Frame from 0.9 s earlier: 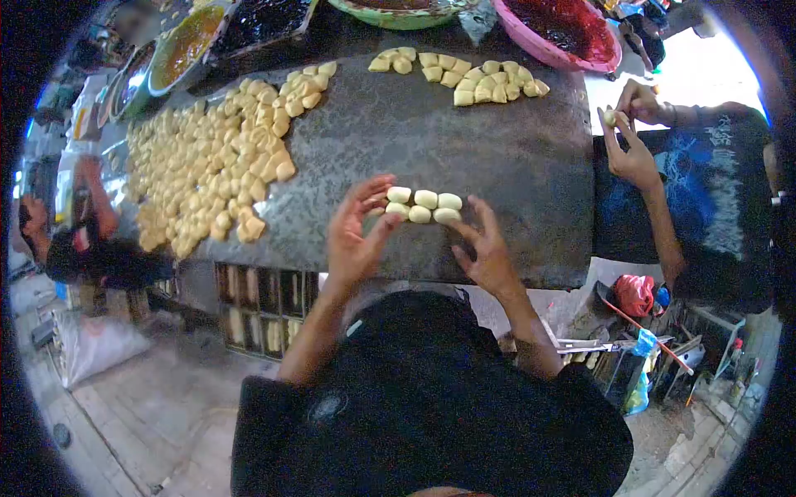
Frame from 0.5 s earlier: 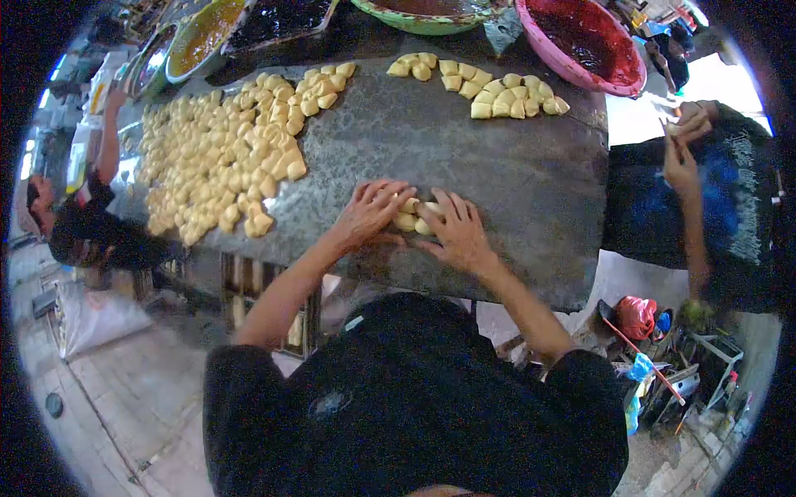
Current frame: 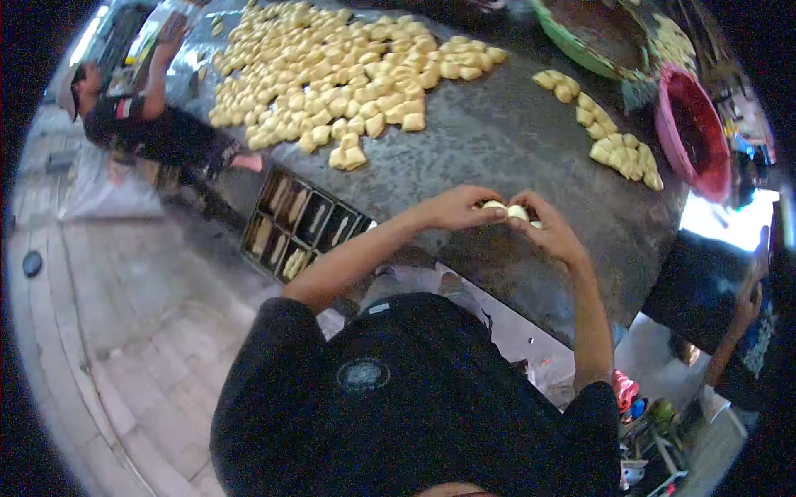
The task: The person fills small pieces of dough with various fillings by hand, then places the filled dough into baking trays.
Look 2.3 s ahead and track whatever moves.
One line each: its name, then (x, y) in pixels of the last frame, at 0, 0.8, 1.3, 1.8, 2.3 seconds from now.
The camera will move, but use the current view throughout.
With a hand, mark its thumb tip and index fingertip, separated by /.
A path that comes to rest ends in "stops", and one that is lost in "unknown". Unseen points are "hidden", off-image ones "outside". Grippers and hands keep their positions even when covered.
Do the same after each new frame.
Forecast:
bunch of six filled dough balls: (510, 212) (280, 261) (269, 248) stops
small dough piece: (354, 158) (354, 158) (354, 158) (354, 158) (392, 166)
left hand: (502, 215)/(502, 209) (277, 265)/(275, 256) (271, 263)/(257, 254) (295, 264)/(300, 266) (365, 173)/(358, 152)
right hand: (512, 223)/(515, 210) (269, 263)/(257, 252) (279, 252)/(263, 248) (303, 200)/(295, 184) (387, 161)/(386, 148)

